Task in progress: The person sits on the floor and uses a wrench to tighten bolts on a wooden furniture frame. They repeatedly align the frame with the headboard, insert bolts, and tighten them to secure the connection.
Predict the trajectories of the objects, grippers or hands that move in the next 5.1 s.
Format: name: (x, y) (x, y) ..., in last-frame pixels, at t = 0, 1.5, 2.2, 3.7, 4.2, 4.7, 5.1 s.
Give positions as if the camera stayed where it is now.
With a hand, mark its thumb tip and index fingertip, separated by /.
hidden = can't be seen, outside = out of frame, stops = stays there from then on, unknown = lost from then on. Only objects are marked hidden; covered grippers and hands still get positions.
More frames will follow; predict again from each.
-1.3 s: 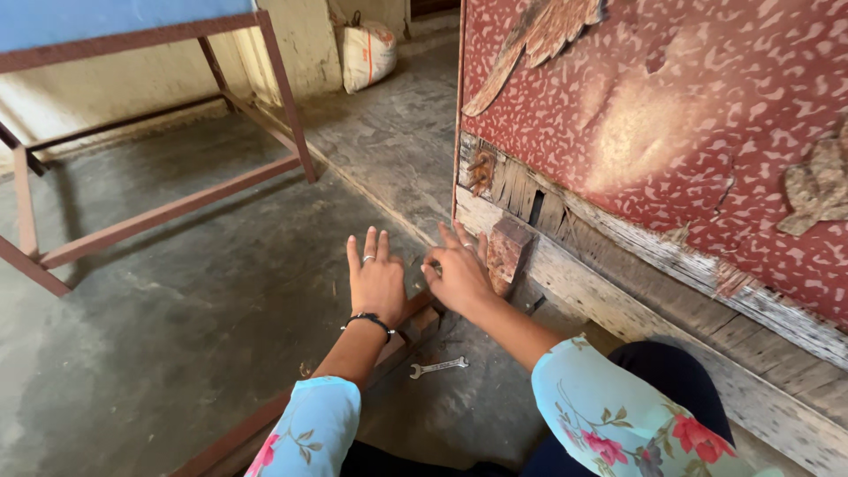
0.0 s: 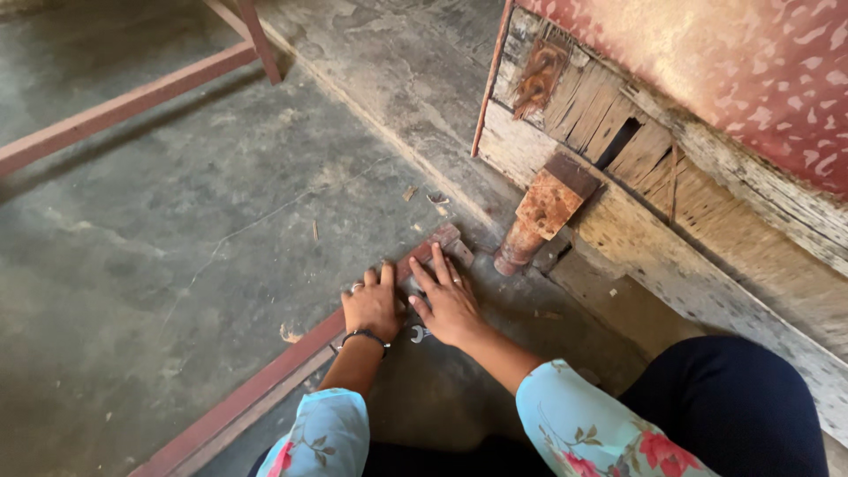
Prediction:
long red-brown wooden bed rail: (285, 374) (175, 314) (204, 257) (222, 231) (227, 224) (230, 211) (244, 214)
left hand: (401, 306)/(385, 262) (417, 218)/(383, 86) (415, 191)/(382, 71) (415, 177)/(385, 79) (415, 171)/(385, 75) (415, 156)/(389, 85) (421, 159)/(393, 75)
right hand: (412, 297)/(413, 256) (432, 104)/(479, 108) (430, 86)/(483, 99) (433, 79)/(487, 98) (435, 76)/(473, 90) (439, 72)/(473, 90) (441, 74)/(442, 94)

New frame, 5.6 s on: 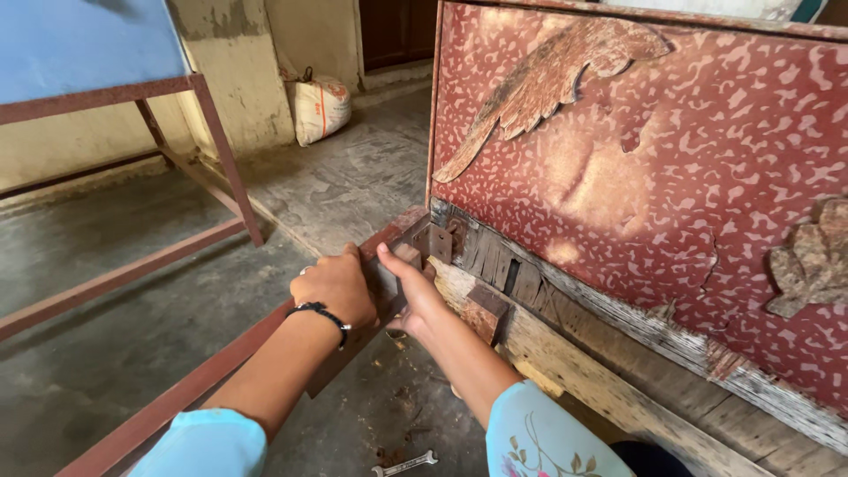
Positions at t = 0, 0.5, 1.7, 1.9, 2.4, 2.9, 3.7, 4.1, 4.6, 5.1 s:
long red-brown wooden bed rail: (245, 352) (235, 356) (237, 343) (258, 332) (268, 323) (259, 341) (249, 347) (247, 337) (224, 351) (249, 339)
left hand: (370, 316)/(349, 261) (365, 309)/(348, 254) (371, 299)/(350, 249) (379, 302)/(361, 260) (386, 293)/(366, 250) (389, 286)/(366, 230) (397, 290)/(366, 232) (394, 291)/(366, 227) (387, 274)/(375, 217) (398, 288)/(388, 205)
right hand: (382, 248)/(397, 257) (385, 248)/(381, 262) (388, 237)/(390, 252) (396, 231)/(396, 254) (404, 228)/(398, 250) (406, 235)/(388, 256) (405, 235)/(431, 244) (404, 238)/(426, 245) (415, 235)/(407, 247) (413, 233)/(412, 236)

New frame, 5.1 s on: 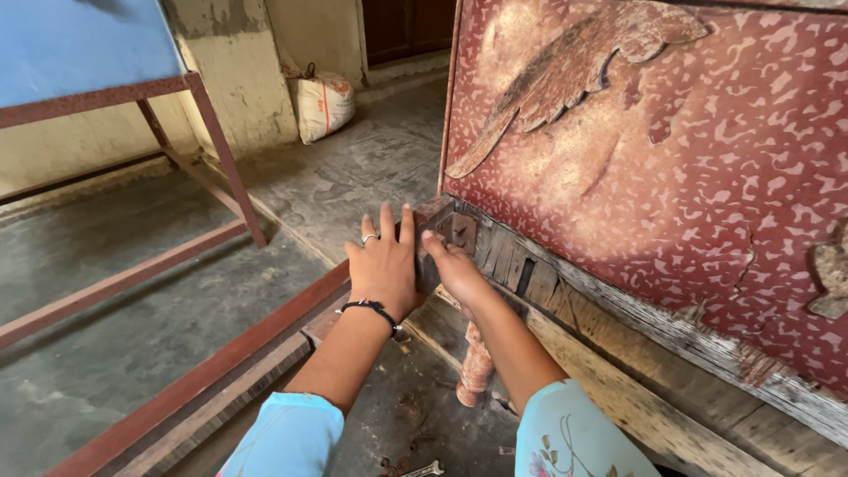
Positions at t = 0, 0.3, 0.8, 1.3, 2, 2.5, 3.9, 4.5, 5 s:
long red-brown wooden bed rail: (258, 342) (256, 339) (258, 343) (264, 339) (239, 366) (266, 338) (274, 338) (280, 331) (304, 310)
red patterned headboard: (656, 225) (656, 225) (656, 225) (656, 225) (656, 225) (656, 225) (644, 207) (684, 222) (684, 222)
left hand: (413, 290)/(402, 204) (417, 290)/(407, 210) (413, 280)/(413, 208) (454, 269)/(421, 219) (436, 257)/(420, 220) (429, 294)/(418, 211) (409, 258)/(421, 208) (418, 264)/(423, 205) (439, 262)/(423, 195)
right hand: (427, 233)/(424, 236) (428, 235)/(428, 244) (428, 239)/(449, 214) (424, 240)/(430, 196) (440, 268)/(436, 228) (479, 244)/(479, 176) (468, 216)/(447, 189) (502, 147)/(468, 103) (521, 96)/(510, 34)

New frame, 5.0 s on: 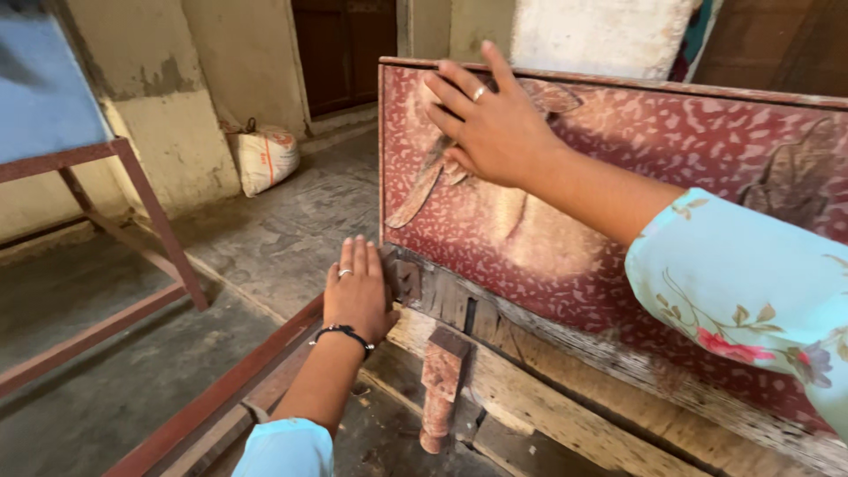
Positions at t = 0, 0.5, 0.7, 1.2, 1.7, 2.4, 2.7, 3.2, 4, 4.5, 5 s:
long red-brown wooden bed rail: (252, 378) (271, 356) (270, 354) (281, 343) (285, 342) (281, 352) (272, 352) (276, 352) (277, 353) (274, 359) (237, 390)
red patterned headboard: (610, 272) (630, 274) (622, 274) (630, 278) (635, 283) (731, 244) (732, 248) (734, 240) (699, 231) (687, 231) (569, 280)
left hand: (389, 309)/(368, 246) (386, 292)/(368, 249) (385, 290)/(368, 249) (388, 295)/(371, 250) (388, 293)/(375, 250) (388, 291)/(379, 249) (389, 291)/(380, 248) (388, 288)/(380, 247) (388, 288)/(374, 240) (407, 301)/(374, 233) (396, 293)/(369, 231)
right hand: (446, 152)/(430, 101) (461, 120)/(444, 56) (461, 122)/(445, 57) (461, 123)/(443, 57) (462, 118)/(450, 47) (453, 131)/(453, 71) (446, 131)/(446, 67) (447, 132)/(442, 61) (450, 120)/(444, 65) (452, 128)/(449, 68) (446, 133)/(462, 87)

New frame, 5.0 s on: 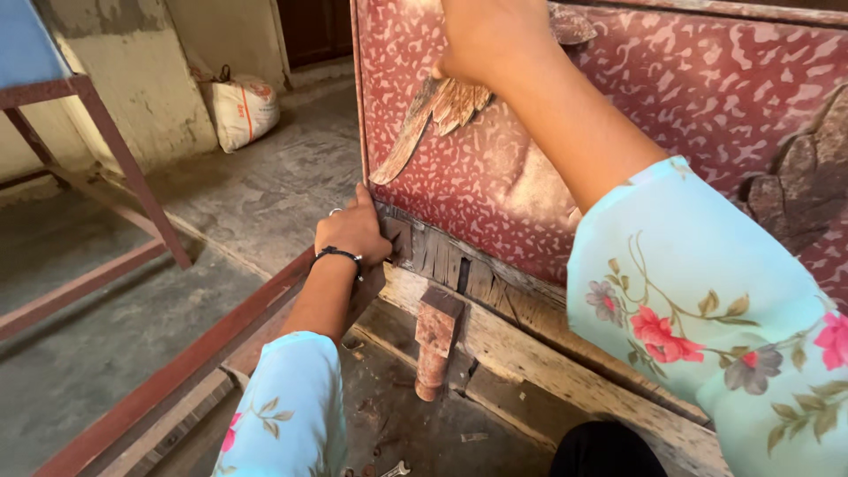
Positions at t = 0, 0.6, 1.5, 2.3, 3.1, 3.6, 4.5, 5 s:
long red-brown wooden bed rail: (219, 344) (236, 329) (219, 336) (227, 322) (230, 323) (232, 324) (230, 331) (239, 333)
red patterned headboard: (570, 225) (623, 200) (623, 219) (633, 229) (619, 222) (613, 217) (603, 218) (589, 216)
left hand: (383, 246)/(354, 181) (381, 244)/(354, 183) (375, 226)/(368, 182) (368, 222)/(357, 172) (371, 222)/(357, 171) (371, 223)/(356, 171) (373, 224)/(354, 169) (377, 217)/(359, 178)
right hand: (437, 68)/(456, 13) (412, 195)/(389, 122) (413, 215)/(397, 158) (419, 230)/(403, 182) (426, 231)/(399, 187) (428, 223)/(398, 188) (419, 242)/(395, 207) (413, 265)/(392, 230)

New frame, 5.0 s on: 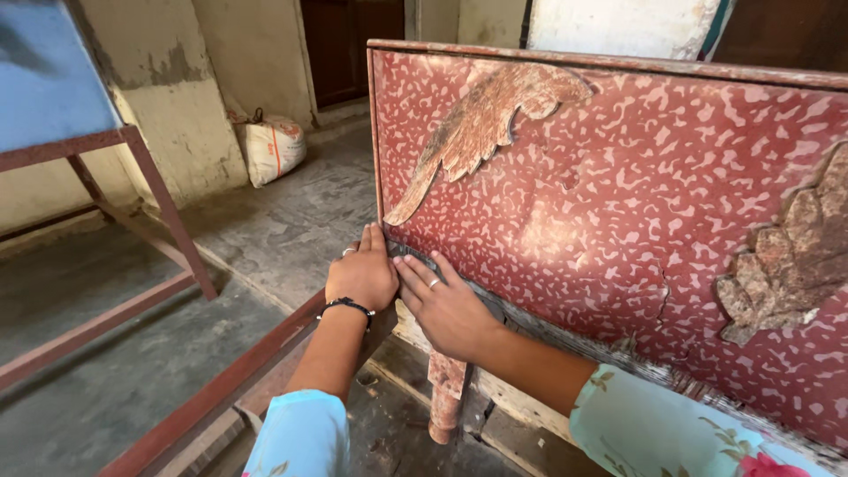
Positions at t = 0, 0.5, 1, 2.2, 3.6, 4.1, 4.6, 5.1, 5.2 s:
long red-brown wooden bed rail: (252, 378) (204, 450) stops
rusty bolt with washer: hidden outside hidden outside outside (403, 398) (397, 410) (402, 416) (402, 414)
left hand: (390, 265)/(373, 226) (403, 352)/(387, 300) (422, 425)/(403, 366) outside outside/(370, 466) (395, 428)/(374, 367) (395, 425)/(363, 363) stops
right hand: (423, 314)/(403, 278) (423, 356)/(400, 308) (425, 414)/(402, 366) outside outside (417, 387)/(410, 385) stops

